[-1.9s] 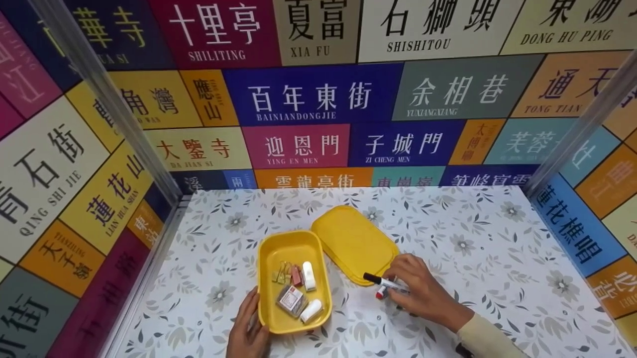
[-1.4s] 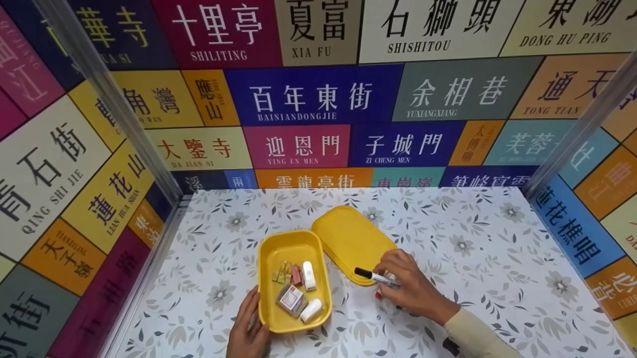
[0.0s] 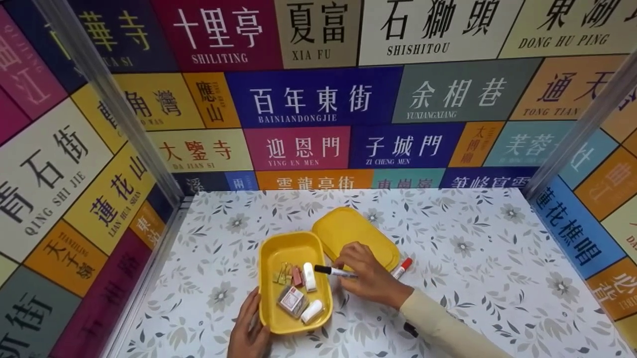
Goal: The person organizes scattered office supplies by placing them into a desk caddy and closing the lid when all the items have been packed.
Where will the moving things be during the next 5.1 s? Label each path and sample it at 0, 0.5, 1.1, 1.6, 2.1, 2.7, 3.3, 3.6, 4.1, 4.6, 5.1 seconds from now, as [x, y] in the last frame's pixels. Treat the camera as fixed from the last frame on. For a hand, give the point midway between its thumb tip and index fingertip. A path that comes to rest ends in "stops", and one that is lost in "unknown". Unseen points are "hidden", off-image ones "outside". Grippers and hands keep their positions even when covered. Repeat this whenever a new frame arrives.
white marker with black cap: [335, 271] [324, 263] [308, 263] [299, 266] [293, 273] [301, 289] [308, 287] [311, 283] stops
right hand: [344, 267] [332, 260] [317, 259] [310, 261] [303, 268] [295, 271] [307, 272] [323, 274] [346, 278] [364, 287] [376, 289]

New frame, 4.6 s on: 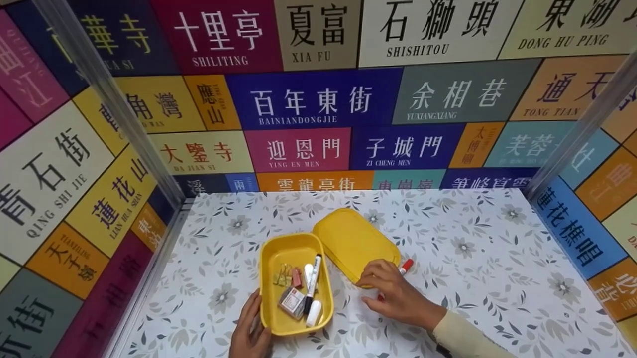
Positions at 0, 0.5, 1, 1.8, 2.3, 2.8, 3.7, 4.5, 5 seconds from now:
right hand: [365, 288] [377, 290] [388, 293] [400, 296] [410, 301] [417, 307] [429, 313] [435, 314] [431, 308]

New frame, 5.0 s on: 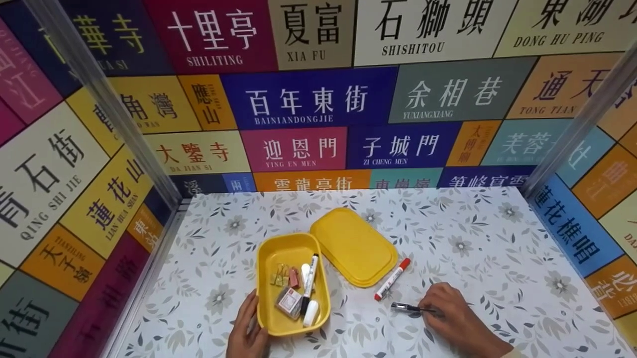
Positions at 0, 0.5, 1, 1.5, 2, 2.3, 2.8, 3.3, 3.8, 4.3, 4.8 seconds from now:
thin black pen: [416, 309] [410, 305] [411, 305] [411, 304] [407, 302] [404, 299] [399, 292] [394, 284] [383, 275] [376, 270] [372, 266]
right hand: [428, 307] [422, 305] [422, 304] [422, 304] [417, 300] [415, 297] [411, 291] [405, 283] [394, 273] [387, 267] [383, 264]

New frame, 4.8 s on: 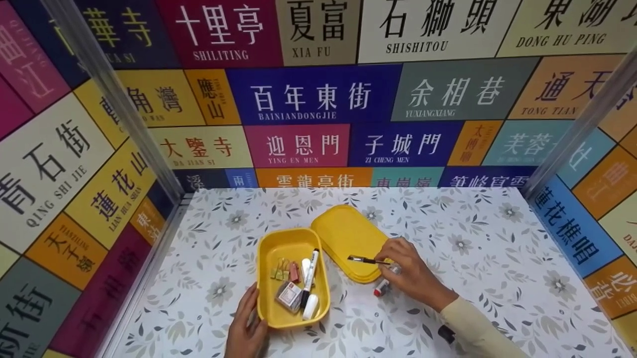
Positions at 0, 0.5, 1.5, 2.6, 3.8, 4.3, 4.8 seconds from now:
thin black pen: [372, 262] [370, 263] [356, 260] [340, 261] [323, 263] [316, 264] [307, 260]
right hand: [383, 260] [379, 260] [367, 259] [353, 259] [336, 260] [330, 260] [322, 257]

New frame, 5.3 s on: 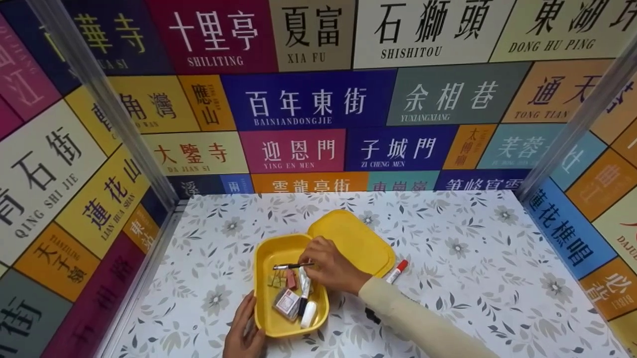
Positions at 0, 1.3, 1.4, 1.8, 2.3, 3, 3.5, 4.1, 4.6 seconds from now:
thin black pen: [296, 266] [280, 288] stops
right hand: [309, 261] [303, 252] [308, 253] [324, 257] [339, 262] [363, 270] [378, 275] [397, 278] [399, 281]

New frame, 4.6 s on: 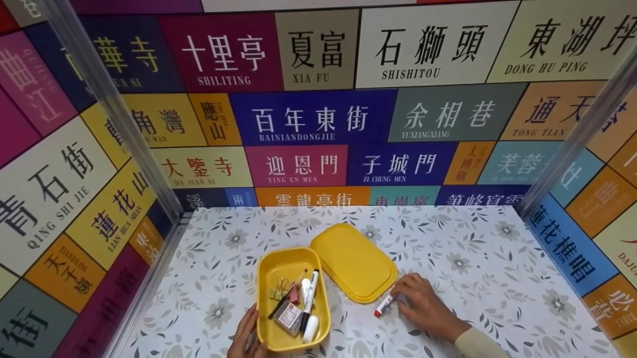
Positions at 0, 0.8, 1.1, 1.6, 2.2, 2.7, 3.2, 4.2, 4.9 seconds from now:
white marker with red cap: [392, 295] [393, 297] [395, 301] [395, 307] [393, 307] [388, 303] [383, 299] [370, 293] [354, 292]
right hand: [400, 296] [401, 294] [401, 297] [400, 303] [399, 304] [395, 300] [391, 295] [377, 289] [362, 288]

